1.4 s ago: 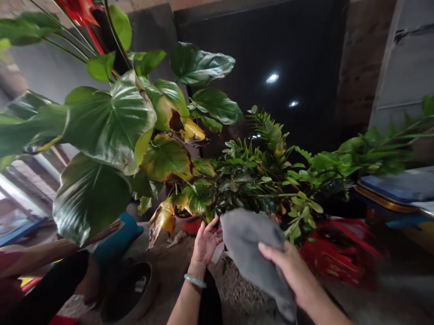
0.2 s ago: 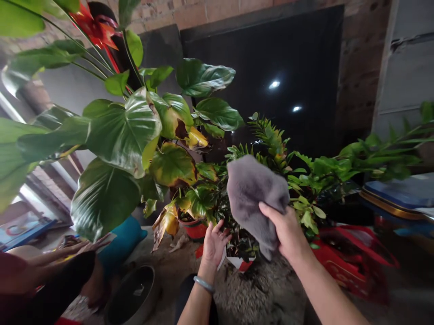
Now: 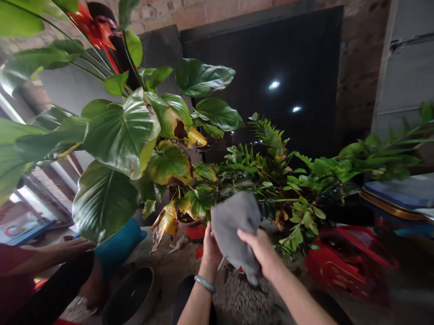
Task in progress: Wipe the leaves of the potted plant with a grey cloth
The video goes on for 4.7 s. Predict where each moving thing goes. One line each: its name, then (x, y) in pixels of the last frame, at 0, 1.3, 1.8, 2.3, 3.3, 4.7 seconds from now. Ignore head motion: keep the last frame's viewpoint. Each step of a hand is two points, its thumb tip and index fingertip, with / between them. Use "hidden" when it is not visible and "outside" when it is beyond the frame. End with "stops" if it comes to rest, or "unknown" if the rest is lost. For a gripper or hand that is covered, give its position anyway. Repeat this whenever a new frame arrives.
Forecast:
grey cloth: (235, 228) (241, 216) (241, 215) (228, 223) hidden (266, 217)
left hand: (211, 221)/(224, 217) (209, 220)/(222, 219) (210, 220)/(223, 218) (210, 224)/(218, 217) (218, 218)/(229, 221) (234, 232)/(230, 221)
right hand: (238, 230)/(238, 231) (247, 225)/(248, 222) (245, 218)/(246, 217) (234, 227)/(232, 221) unknown

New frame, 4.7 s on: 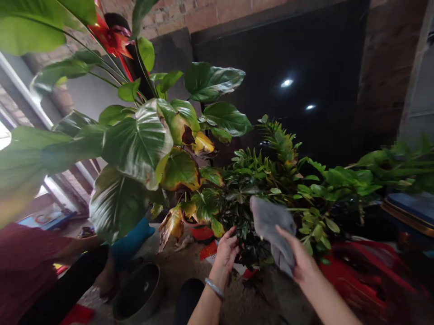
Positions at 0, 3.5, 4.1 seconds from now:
grey cloth: (273, 227) (257, 222) (240, 204)
left hand: (239, 238)/(235, 226) (221, 228)/(235, 227) (221, 229)/(233, 230)
right hand: (274, 226)/(271, 229) (262, 228)/(260, 226) (241, 216)/(240, 218)

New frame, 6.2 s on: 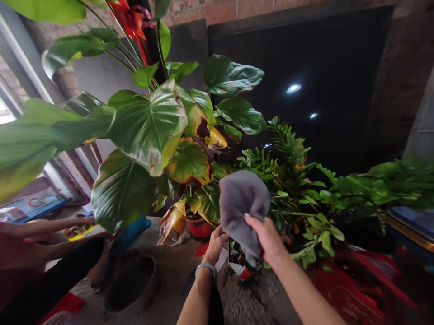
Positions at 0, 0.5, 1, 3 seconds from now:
grey cloth: (243, 208) (242, 205) (269, 207) hidden
right hand: (245, 219)/(244, 220) (245, 215)/(246, 217) (273, 214)/(270, 213) unknown

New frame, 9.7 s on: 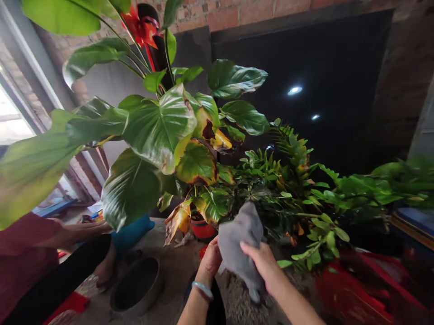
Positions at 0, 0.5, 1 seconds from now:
grey cloth: (241, 245) (255, 244) (271, 244)
left hand: (228, 243)/(228, 235) (229, 237)/(230, 231) (243, 245)/(244, 236)

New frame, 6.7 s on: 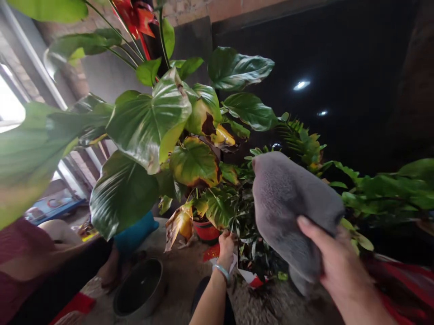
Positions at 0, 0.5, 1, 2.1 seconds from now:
grey cloth: (292, 208) (260, 218) (292, 235) (323, 230)
right hand: (288, 218)/(286, 216) (259, 230)/(261, 235) (295, 241)/(294, 237) (322, 234)/(317, 231)

